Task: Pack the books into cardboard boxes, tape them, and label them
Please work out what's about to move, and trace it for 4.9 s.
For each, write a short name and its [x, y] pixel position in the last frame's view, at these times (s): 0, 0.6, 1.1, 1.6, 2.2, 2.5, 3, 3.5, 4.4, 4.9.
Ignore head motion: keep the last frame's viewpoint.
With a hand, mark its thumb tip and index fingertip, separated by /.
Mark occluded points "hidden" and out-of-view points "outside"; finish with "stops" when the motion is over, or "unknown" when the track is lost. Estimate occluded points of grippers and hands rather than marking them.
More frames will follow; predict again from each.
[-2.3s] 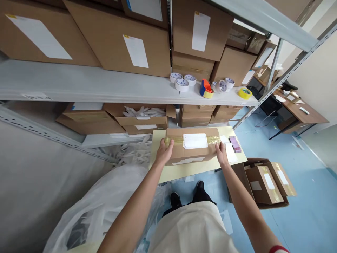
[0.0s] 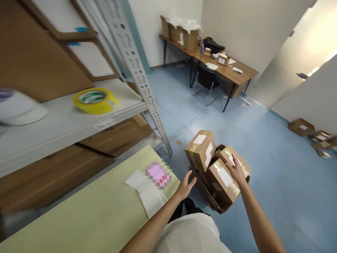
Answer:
left hand: [196, 178]/[193, 172] outside unknown
right hand: [225, 163]/[229, 155] [140, 239]/[138, 224] unknown

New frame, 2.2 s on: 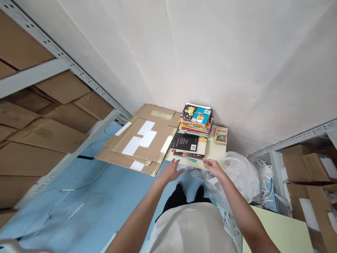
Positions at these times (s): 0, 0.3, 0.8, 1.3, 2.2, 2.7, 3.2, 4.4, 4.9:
black paperback with barcode: [185, 142] [184, 143] [189, 146] [180, 143] [191, 142] [192, 141] [192, 141] [192, 141] hidden
white and yellow paperback: [201, 146] [201, 145] [204, 148] [204, 147] [193, 152] [195, 149] [193, 150] [193, 150] hidden
dark book with Chinese title and photo cover: hidden hidden hidden hidden [190, 157] [191, 157] [206, 163] outside outside
left hand: [183, 169]/[179, 160] [176, 152]/[170, 147] [179, 152]/[176, 149] [173, 146]/[170, 144] [180, 154]/[178, 147] [181, 148]/[178, 142] [174, 148]/[181, 154] outside outside
right hand: [202, 164]/[202, 161] [200, 155]/[202, 150] [202, 156]/[204, 153] [211, 153]/[213, 149] [199, 157]/[202, 156] [202, 162]/[205, 165] [214, 184]/[219, 184] outside outside

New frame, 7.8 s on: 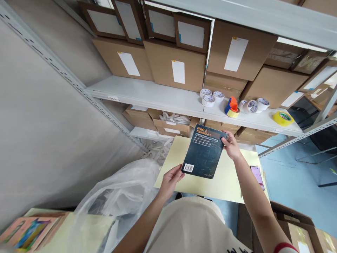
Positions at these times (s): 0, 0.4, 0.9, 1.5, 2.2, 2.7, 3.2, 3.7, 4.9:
dark book with Chinese title and photo cover: [204, 151] [203, 160] [197, 157] [191, 163] [189, 171] [192, 171] [184, 166] [182, 162] [183, 155]
left hand: [181, 170]/[182, 165] [182, 172]/[183, 171] [176, 165]/[179, 160] [172, 166]/[177, 168] [179, 182]/[177, 175] [185, 182]/[180, 174] [177, 176]/[173, 169] [172, 174]/[170, 167] [173, 167]/[171, 160]
right hand: [221, 138]/[221, 132] [222, 140]/[219, 132] [206, 141]/[207, 139] [198, 167]/[204, 155] [195, 185]/[200, 173] [201, 184]/[202, 171] [192, 179]/[193, 169] [190, 177]/[193, 168] [188, 171]/[192, 162]

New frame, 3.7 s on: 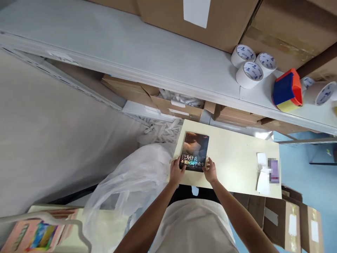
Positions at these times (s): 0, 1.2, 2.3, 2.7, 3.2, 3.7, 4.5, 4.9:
dark book with Chinese title and photo cover: [194, 151] [194, 142] stops
orange and blue tape dispenser: [288, 90] [288, 90] [282, 92] [293, 96] [256, 157] [245, 161] [250, 162] [250, 162]
left hand: [184, 165]/[181, 156] [184, 157]/[181, 148] [286, 97]/[272, 88] [289, 105]/[276, 103] [252, 165]/[246, 156] [242, 168]/[237, 162] [236, 174]/[231, 170] [201, 191]/[199, 187]
right hand: [203, 167]/[206, 158] [201, 161]/[205, 150] [285, 102]/[285, 93] [298, 111]/[295, 102] [260, 168]/[259, 162] [248, 172]/[249, 166] [249, 176]/[250, 175] [231, 176]/[231, 177]

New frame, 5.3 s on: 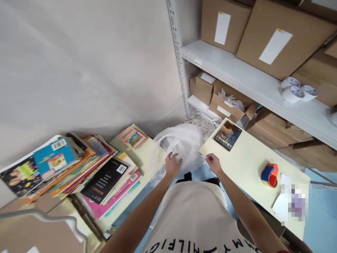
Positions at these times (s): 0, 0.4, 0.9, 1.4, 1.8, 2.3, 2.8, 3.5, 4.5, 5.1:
white foam wrapping sheet: hidden [175, 143] [170, 146] [177, 130] [217, 127] [252, 142] [246, 160] [235, 164] [233, 160] [225, 152]
left hand: [181, 159]/[179, 154] [179, 158]/[177, 151] [174, 152]/[166, 144] [161, 125]/[156, 117] [187, 149]/[188, 128] [216, 123]/[211, 122] [228, 149]/[230, 142] [223, 169]/[220, 154] [218, 151]/[215, 146] [222, 135]/[220, 135]
right hand: [206, 158]/[205, 158] [177, 151]/[174, 152] [173, 143]/[170, 145] [193, 120]/[196, 113] [257, 118]/[260, 116] [316, 157]/[315, 155] [261, 182]/[259, 181] [238, 180]/[238, 169] [237, 170]/[241, 162] [229, 142]/[230, 142]

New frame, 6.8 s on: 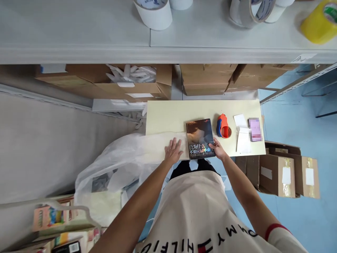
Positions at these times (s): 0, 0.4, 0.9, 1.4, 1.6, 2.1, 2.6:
dark book with Chinese title and photo cover: [200, 138] [202, 140] [202, 141] [202, 141] [203, 141] [212, 142] [189, 137]
white foam wrapping sheet: [166, 146] [166, 146] [168, 145] [168, 145] [169, 145] [179, 139] [172, 138]
left hand: [182, 151]/[181, 140] [186, 151]/[183, 140] [194, 155]/[192, 143] [194, 154]/[193, 142] [194, 155]/[192, 142] [207, 152]/[210, 139] [183, 139]/[188, 139]
right hand: [209, 145]/[209, 139] [210, 149]/[213, 142] [210, 148]/[217, 140] [211, 147]/[214, 141] [211, 148]/[214, 141] [215, 151]/[219, 145] [185, 148]/[187, 141]

